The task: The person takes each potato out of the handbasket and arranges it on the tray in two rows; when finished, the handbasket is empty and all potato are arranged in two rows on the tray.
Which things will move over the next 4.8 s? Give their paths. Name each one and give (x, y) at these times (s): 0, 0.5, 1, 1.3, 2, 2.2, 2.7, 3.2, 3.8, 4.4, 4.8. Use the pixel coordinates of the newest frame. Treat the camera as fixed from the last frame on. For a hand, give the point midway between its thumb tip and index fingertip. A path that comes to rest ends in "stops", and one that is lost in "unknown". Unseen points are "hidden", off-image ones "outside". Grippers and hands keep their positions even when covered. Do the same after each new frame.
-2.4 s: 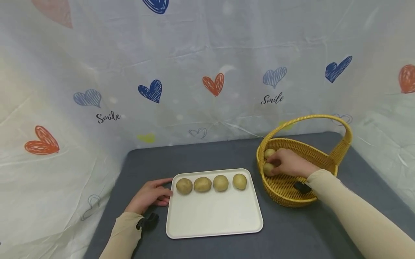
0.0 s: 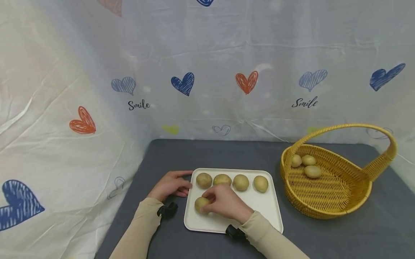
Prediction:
right hand: (200, 206) (198, 206) (199, 205) (199, 205) (201, 203) (205, 199) (254, 191) (305, 168) (315, 167) (314, 171) (313, 173)

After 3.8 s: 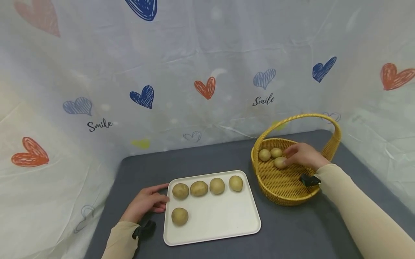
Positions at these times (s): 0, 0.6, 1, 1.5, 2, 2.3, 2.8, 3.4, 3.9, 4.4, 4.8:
yellow-brown potato: (281, 163) (281, 163) (280, 163) (275, 164) (262, 176) (240, 186) (207, 202) (201, 209) (200, 210) stops
right hand: (281, 158) (281, 162) (280, 164) (275, 165) (261, 177) (239, 188) (206, 204) (200, 212) stops

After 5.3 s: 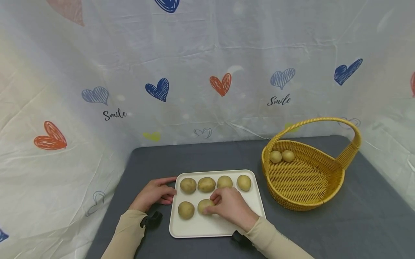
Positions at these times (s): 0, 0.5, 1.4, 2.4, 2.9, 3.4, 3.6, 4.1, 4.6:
right hand: (206, 208) (208, 202) (239, 195) (290, 152) (293, 156) (291, 156) (290, 156) (287, 157) (287, 160)

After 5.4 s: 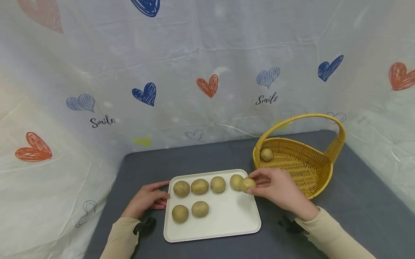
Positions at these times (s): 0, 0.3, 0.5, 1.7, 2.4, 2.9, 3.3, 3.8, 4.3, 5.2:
yellow-brown potato: (248, 185) (231, 195) (223, 200) (221, 206) stops
right hand: (246, 186) (229, 195) (222, 201) (218, 208) (220, 207) (221, 207) (221, 205) (240, 189) (269, 158) (264, 153)

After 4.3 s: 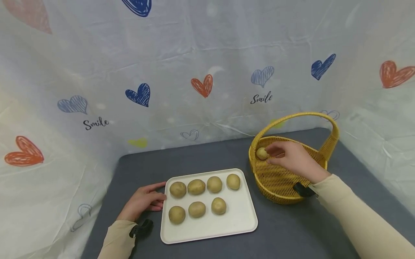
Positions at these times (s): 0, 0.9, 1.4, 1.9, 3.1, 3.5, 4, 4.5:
yellow-brown potato: (262, 153) (263, 154) (263, 154) (267, 156) (245, 189) (239, 199) stops
right hand: (264, 157) (260, 152) (261, 155) (263, 155) (243, 193) (238, 202) stops

